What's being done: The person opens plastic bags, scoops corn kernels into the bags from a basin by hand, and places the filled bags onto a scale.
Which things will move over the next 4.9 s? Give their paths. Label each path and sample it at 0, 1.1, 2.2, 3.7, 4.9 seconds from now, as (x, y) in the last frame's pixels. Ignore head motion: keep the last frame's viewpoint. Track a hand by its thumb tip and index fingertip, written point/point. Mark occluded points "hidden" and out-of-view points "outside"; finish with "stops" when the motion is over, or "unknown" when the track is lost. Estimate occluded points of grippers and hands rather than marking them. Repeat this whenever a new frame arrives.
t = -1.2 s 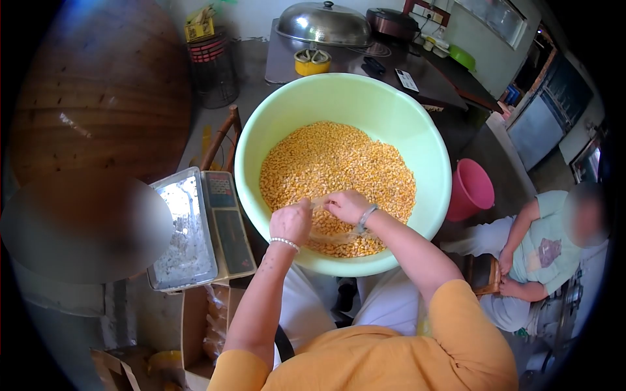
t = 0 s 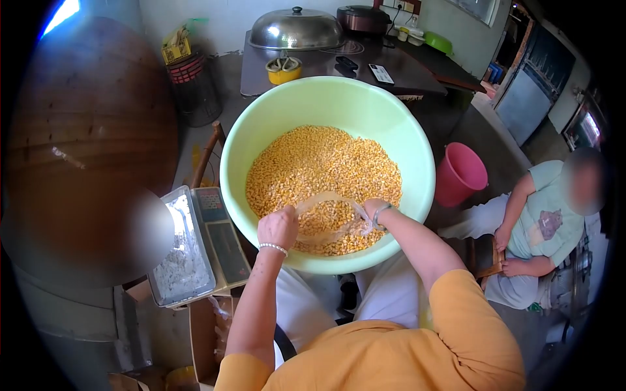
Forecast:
clear plastic bag: (329, 219) (325, 218) (313, 217) (318, 229) (332, 227)
left hand: (295, 214)/(289, 218) (292, 215)/(288, 219) (269, 182)/(273, 177) (319, 200)/(321, 198) (323, 211)/(314, 188)
right hand: (363, 215)/(368, 216) (351, 206)/(358, 198) (357, 208)/(344, 185) (314, 211)/(314, 217) (335, 193)/(328, 210)

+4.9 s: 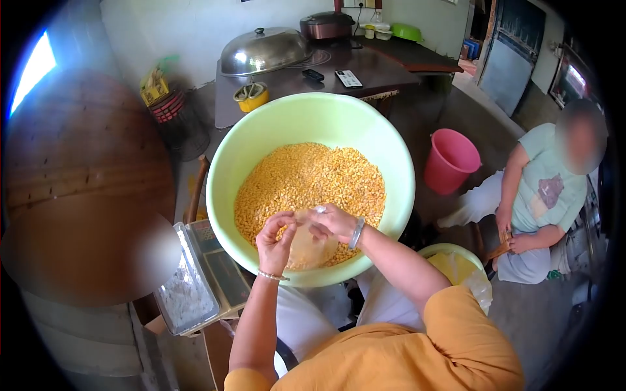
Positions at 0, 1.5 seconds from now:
left hand: (299, 230)/(287, 209) (280, 231)/(279, 227)
right hand: (306, 211)/(303, 228) (313, 247)/(311, 246)

